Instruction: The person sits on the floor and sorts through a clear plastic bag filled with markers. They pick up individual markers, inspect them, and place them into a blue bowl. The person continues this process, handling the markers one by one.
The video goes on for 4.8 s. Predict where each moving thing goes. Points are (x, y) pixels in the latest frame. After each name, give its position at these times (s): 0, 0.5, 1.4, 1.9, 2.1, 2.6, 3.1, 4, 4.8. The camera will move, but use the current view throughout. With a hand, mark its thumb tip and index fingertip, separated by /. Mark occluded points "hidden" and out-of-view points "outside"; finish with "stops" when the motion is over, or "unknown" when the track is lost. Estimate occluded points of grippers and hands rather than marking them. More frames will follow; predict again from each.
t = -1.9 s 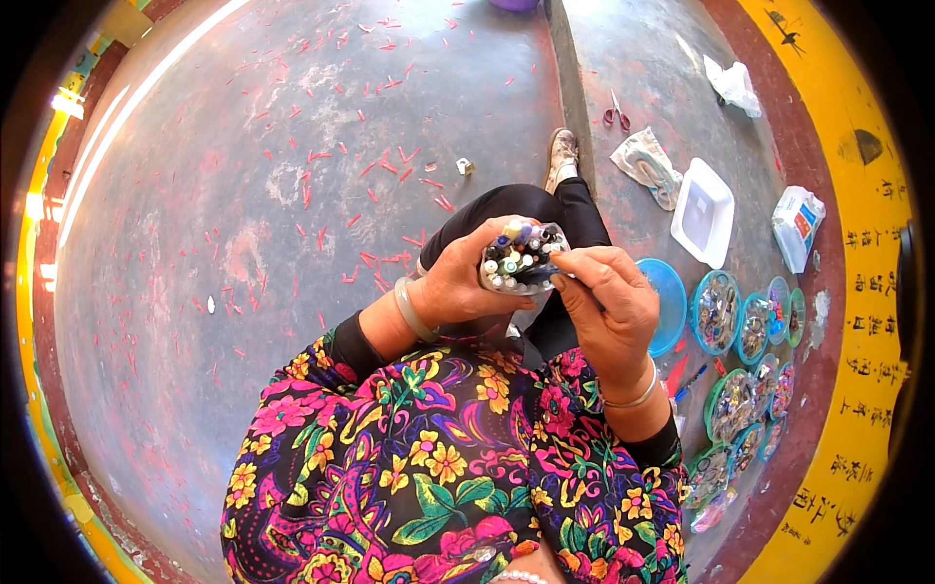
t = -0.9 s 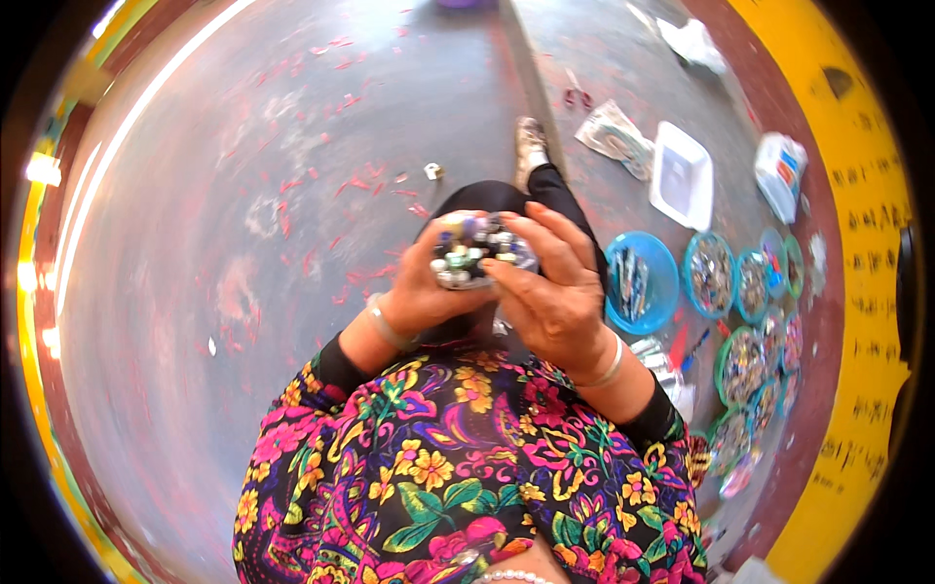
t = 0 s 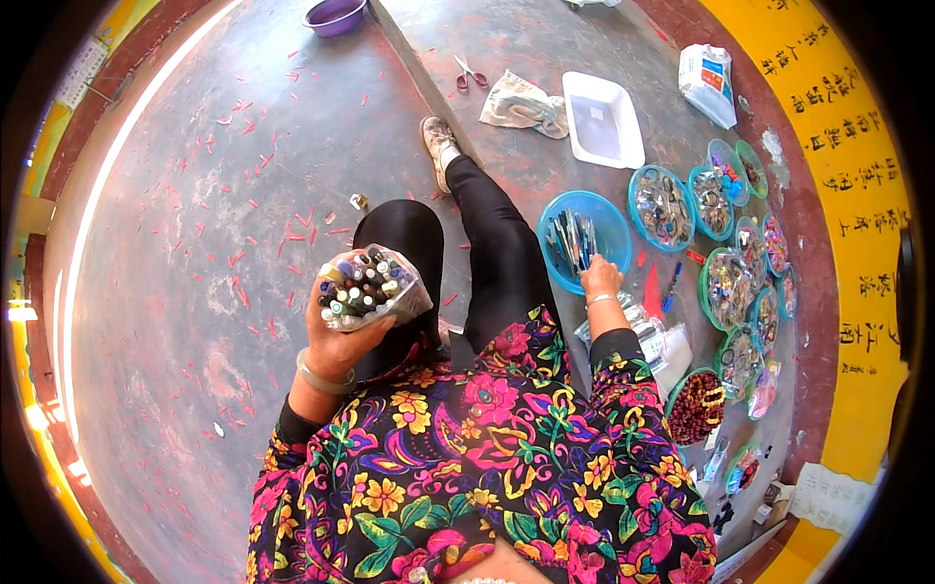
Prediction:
blue pen with clear cap: hidden (603, 248) (551, 253) (446, 272) (414, 280) (376, 297) (382, 288) (354, 310) hidden
left hand: (388, 320)/(357, 253) (391, 321)/(361, 254) (402, 326)/(369, 255) (403, 329)/(371, 251) (405, 329)/(372, 251) (409, 336)/(373, 253) (404, 324)/(372, 252) (401, 328)/(368, 253) (394, 325)/(364, 248)
right hand: (586, 270)/(592, 266) (607, 266)/(605, 265) (543, 261)/(571, 183) (468, 275)/(536, 164) (429, 292)/(476, 198) (390, 307)/(382, 260) (392, 303)/(387, 252) (373, 307)/(353, 293) (382, 317)/(366, 301)

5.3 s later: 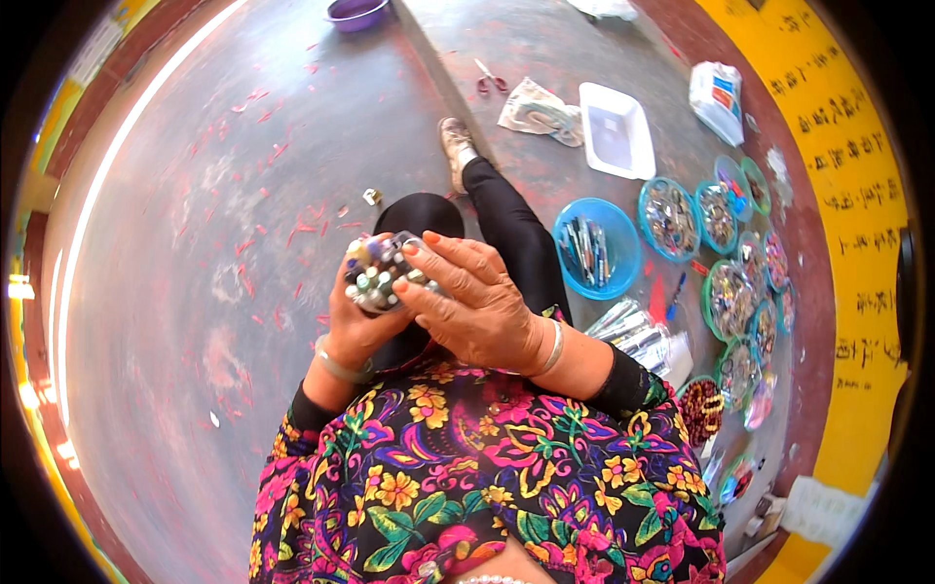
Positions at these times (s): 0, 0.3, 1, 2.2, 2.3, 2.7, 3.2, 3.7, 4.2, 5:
clear plastic bag of pens: (386, 273) (398, 275) hidden (396, 293) (398, 294) (401, 296) (399, 293) (398, 289) (394, 284) (400, 294)
slim black pen: hidden hidden hidden (587, 250) (569, 256) (503, 286) (459, 301) (415, 300) hidden hidden
right hand: (433, 304)/(415, 278) (588, 220)/(588, 210) (580, 262)/(581, 256) (575, 255)/(563, 234) (548, 277)/(565, 208) (496, 304)/(552, 220) (462, 313)/(486, 265) (430, 305)/(424, 290) (429, 308)/(413, 293) (441, 287)/(468, 289)

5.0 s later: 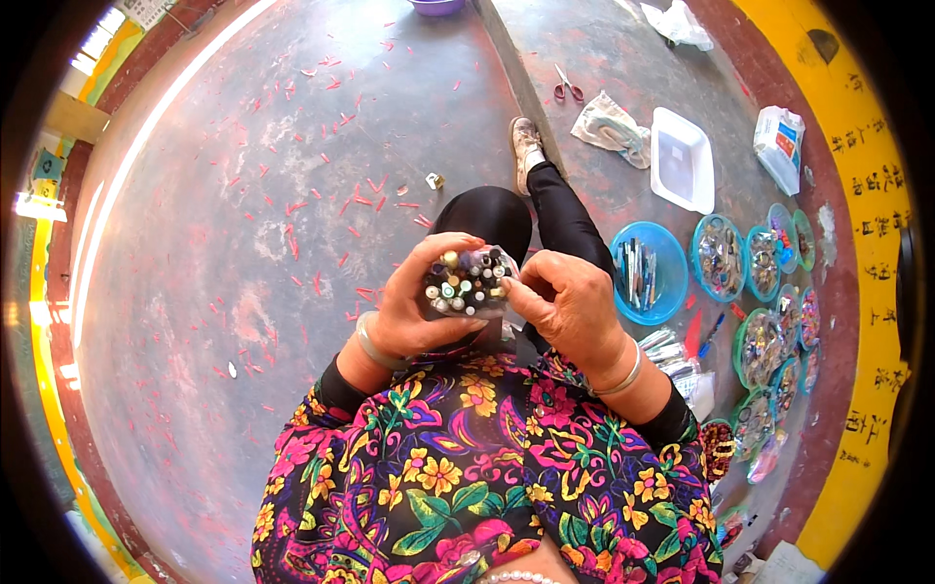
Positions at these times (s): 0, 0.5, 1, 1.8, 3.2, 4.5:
clear plastic bag of pens: (469, 282) (470, 289) (466, 281) (474, 289) (483, 296) (485, 292)
teal pen with white label: hidden hidden hidden hidden (576, 325) (506, 320)
left hand: (476, 322)/(469, 236) (477, 323)/(472, 254) (462, 306)/(460, 234) (480, 336)/(473, 251) (490, 332)/(490, 259) (499, 333)/(492, 254)
right hand: (510, 282)/(535, 289) (523, 279)/(534, 290) (522, 273)/(525, 282) (638, 278)/(647, 286) (588, 336)/(685, 284) (517, 328)/(523, 303)

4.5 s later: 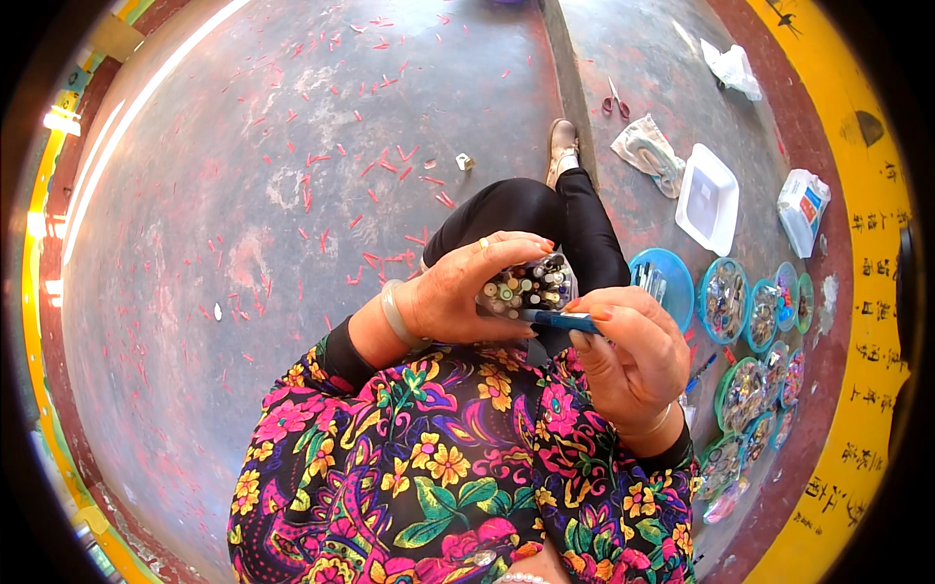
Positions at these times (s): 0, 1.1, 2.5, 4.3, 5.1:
clear plastic bag of pens: (526, 286) (521, 275) (515, 268) (520, 274) (522, 276)
black marker with white label: hidden hidden hidden (616, 290) (621, 310)
left hand: (527, 330)/(546, 250) (523, 319)/(536, 231) (512, 310)/(517, 219) (515, 308)/(530, 230) (518, 309)/(532, 230)
right hand: (566, 330)/(587, 307) (548, 309)/(545, 292) (631, 299)/(637, 300) (596, 307)/(701, 258) (602, 314)/(704, 288)

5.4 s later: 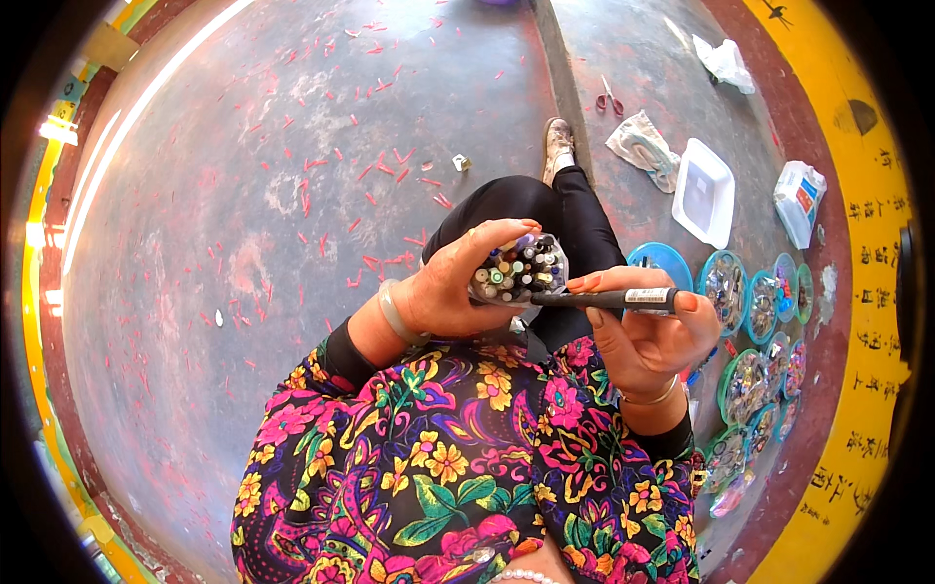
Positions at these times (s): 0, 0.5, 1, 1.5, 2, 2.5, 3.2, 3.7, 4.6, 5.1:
black marker with white label: (606, 299) (600, 303) (609, 296) (589, 302) (613, 287) (617, 301) (595, 304) (596, 298) (573, 295) (584, 269)
right hand: (587, 308)/(666, 276) (577, 313)/(646, 273) (591, 306)/(674, 265) (576, 310)/(635, 269) (602, 301)/(671, 264) (604, 305)/(692, 281) (574, 307)/(650, 299) (580, 305)/(666, 275) (560, 303)/(613, 275) (566, 290)/(636, 241)

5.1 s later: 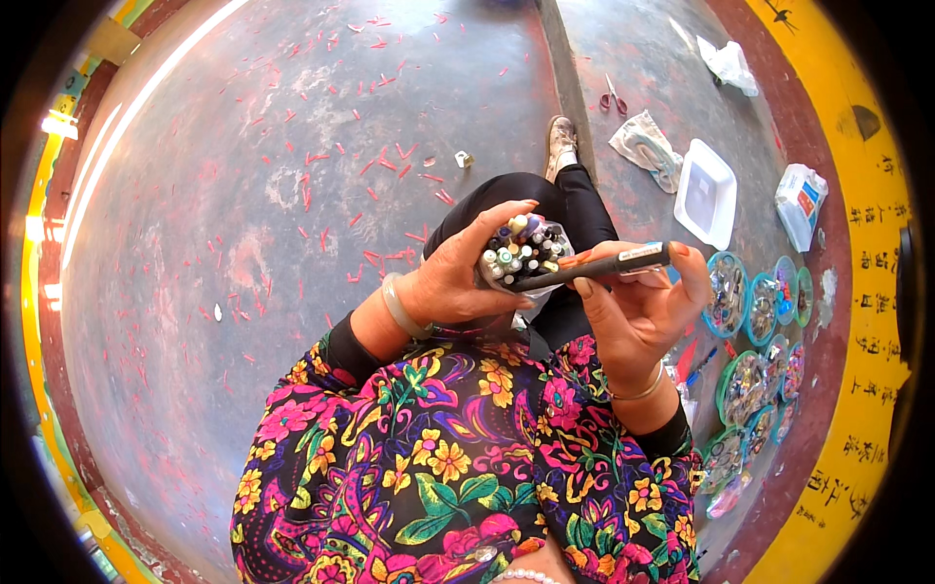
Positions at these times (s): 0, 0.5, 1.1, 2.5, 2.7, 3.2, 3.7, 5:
clear plastic bag of pens: (526, 253) (529, 252) (524, 247) (517, 236) (511, 223) (550, 249) (607, 265) (604, 221)
black marker with white label: (592, 267) (546, 277) hidden hidden hidden hidden hidden hidden
left hand: (527, 309)/(533, 202) (533, 308)/(541, 204) (527, 303)/(528, 199) (527, 288)/(519, 194) (524, 269)/(515, 186) (552, 195)/(556, 167) (621, 273)/(632, 245) (589, 188)/(611, 187)
right hand: (573, 288)/(645, 240) (545, 290)/(569, 269) (535, 291)/(537, 272) (515, 306)/(534, 261) (518, 296)/(538, 240) (570, 299)/(558, 227) (625, 288)/(610, 255) (668, 287)/(647, 246)

